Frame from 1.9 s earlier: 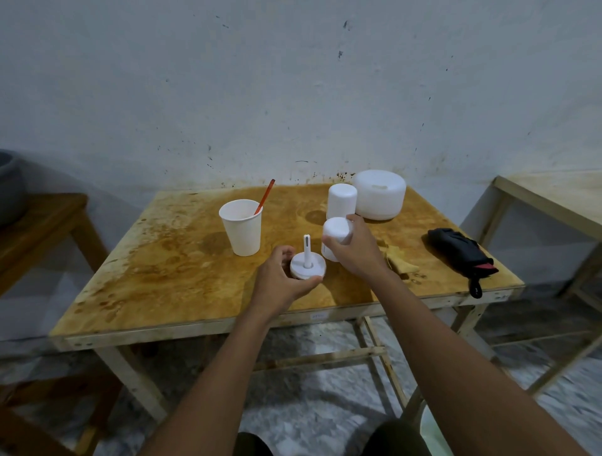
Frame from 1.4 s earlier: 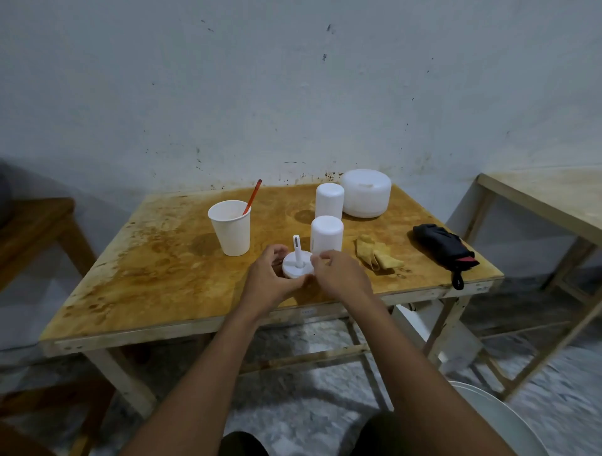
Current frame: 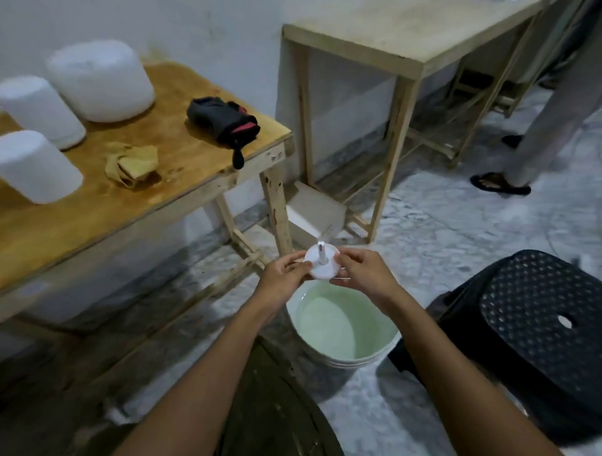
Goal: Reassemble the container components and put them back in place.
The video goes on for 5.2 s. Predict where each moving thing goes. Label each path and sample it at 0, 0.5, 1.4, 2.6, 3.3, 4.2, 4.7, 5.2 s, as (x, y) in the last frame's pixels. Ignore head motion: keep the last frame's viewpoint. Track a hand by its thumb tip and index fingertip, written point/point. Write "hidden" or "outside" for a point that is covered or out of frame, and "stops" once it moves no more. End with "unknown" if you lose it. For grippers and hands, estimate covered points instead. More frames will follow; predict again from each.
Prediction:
white round lid with stem: (323, 260) (335, 276) (336, 276) (334, 271) (213, 229) outside outside outside
left hand: (311, 264)/(310, 252) (302, 305)/(292, 299) (289, 309)/(291, 300) (322, 293)/(303, 272) (234, 249)/(203, 213) outside outside outside
right hand: (338, 256)/(327, 253) (345, 275)/(337, 271) (344, 284)/(342, 269) (342, 270)/(342, 269) (233, 220)/(230, 225) outside/(5, 210) outside outside

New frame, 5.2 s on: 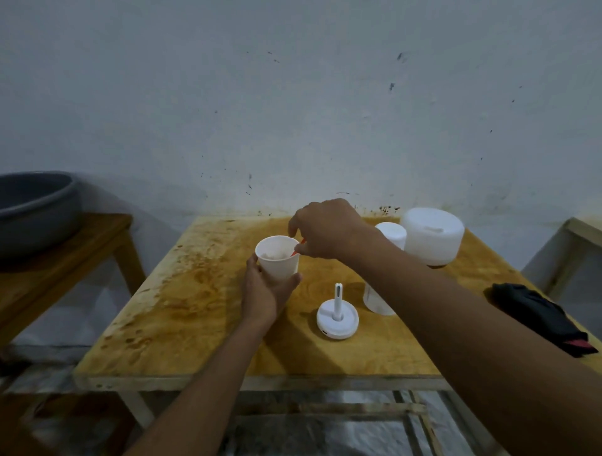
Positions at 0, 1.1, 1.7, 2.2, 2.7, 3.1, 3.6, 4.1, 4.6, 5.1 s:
white paper cup: (277, 259) (282, 239) (292, 251) (294, 262) (305, 279) (311, 283) (313, 283) (315, 280) (300, 265) (288, 268)
orange toothbrush: (297, 249) (303, 236) (318, 249) (338, 254) (362, 261) (372, 269) (373, 268) (375, 272) (380, 288) (374, 319)
left hand: (299, 271)/(258, 250) (298, 258)/(263, 226) (303, 274)/(278, 237) (294, 291)/(277, 246) (293, 311)/(296, 262) (287, 310)/(305, 265) (288, 298)/(310, 264) (289, 300)/(310, 259) (310, 290)/(281, 257) (312, 286)/(269, 267)
right hand: (289, 240)/(287, 222) (306, 226)/(317, 221) (332, 247)/(337, 253) (359, 259)/(355, 272) (385, 266)/(379, 280) (394, 272)/(389, 287) (397, 271)/(391, 285) (398, 274)/(393, 289) (401, 287)/(397, 304) (390, 322)/(387, 317)

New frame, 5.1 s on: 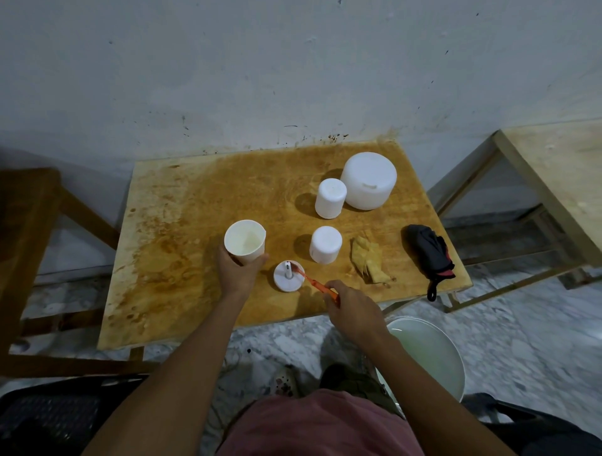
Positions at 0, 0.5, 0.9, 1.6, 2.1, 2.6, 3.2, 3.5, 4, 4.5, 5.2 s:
orange toothbrush: (315, 283) (314, 279) (315, 281) (320, 288) (320, 289) (307, 290) (303, 290) (323, 293) (318, 278) (314, 287) (313, 279)
left hand: (268, 255)/(228, 237) (303, 289)/(277, 264) (299, 285)/(279, 262) (298, 285)/(281, 260) (298, 286)/(281, 260) (299, 284)/(280, 260) (298, 284)/(280, 260) (299, 286)/(281, 261) (299, 288)/(282, 261) stops
right hand: (325, 290)/(325, 280) (325, 288)/(323, 281) (326, 292)/(323, 285) (335, 297)/(333, 298) (335, 298)/(335, 302) (320, 296)/(324, 302) (319, 298)/(321, 302) (336, 302)/(335, 305) (332, 282)/(328, 276) (327, 296)/(326, 311) (330, 290)/(328, 306)

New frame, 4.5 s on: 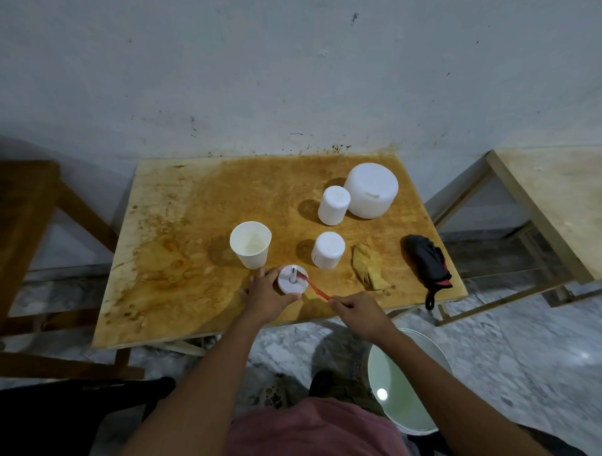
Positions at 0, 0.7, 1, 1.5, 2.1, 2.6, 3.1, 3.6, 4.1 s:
right hand: (330, 300)/(328, 315) (334, 293)/(332, 309) (335, 294)/(328, 296) (335, 297)/(335, 307) (336, 296)/(337, 310) (336, 302)/(332, 294) (335, 312)/(333, 293) (338, 304)/(335, 288) (337, 302)/(333, 287)

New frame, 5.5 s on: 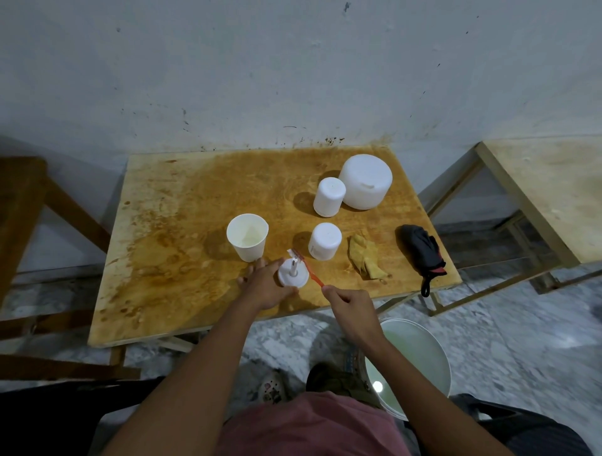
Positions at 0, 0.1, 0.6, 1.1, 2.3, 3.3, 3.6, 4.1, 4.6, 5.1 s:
orange toothbrush: (311, 274) (313, 279) (317, 291) (307, 283) (324, 276) (322, 275) (319, 277) (291, 242) (259, 235) (261, 232)
right hand: (323, 286)/(338, 312) (325, 290)/(337, 317) (332, 296)/(331, 295) (320, 288)/(319, 286) (335, 278)/(334, 281) (336, 285)/(332, 287) (335, 287)/(331, 291) (310, 248)/(309, 253) (266, 225)/(270, 219) (263, 220)/(265, 207)

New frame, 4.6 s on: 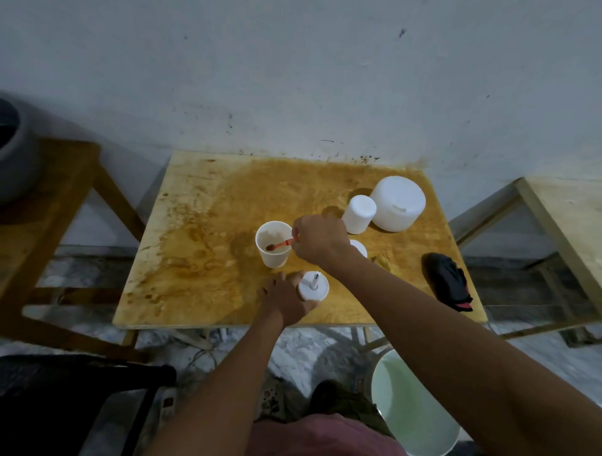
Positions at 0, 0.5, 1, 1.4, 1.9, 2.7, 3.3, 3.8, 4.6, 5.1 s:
white round lid with stem: (313, 286) (312, 285) (312, 285) (312, 286) (313, 286) (321, 284) (389, 365) (427, 405) (420, 398) (422, 392)
left hand: (320, 299)/(303, 270) (319, 298)/(303, 268) (319, 297)/(304, 269) (310, 299)/(304, 269) (316, 298)/(311, 277) (327, 301)/(321, 270) (401, 398)/(393, 356) (436, 434)/(434, 394) (387, 380)/(376, 362) (373, 372)/(376, 364)
right hand: (294, 234)/(299, 229) (293, 229)/(296, 217) (295, 231)/(301, 215) (336, 265)/(330, 264) (328, 278)/(324, 267) (338, 282)/(329, 284) (404, 362)/(394, 358) (440, 406)/(432, 399) (428, 407)/(428, 401) (426, 399)/(430, 392)

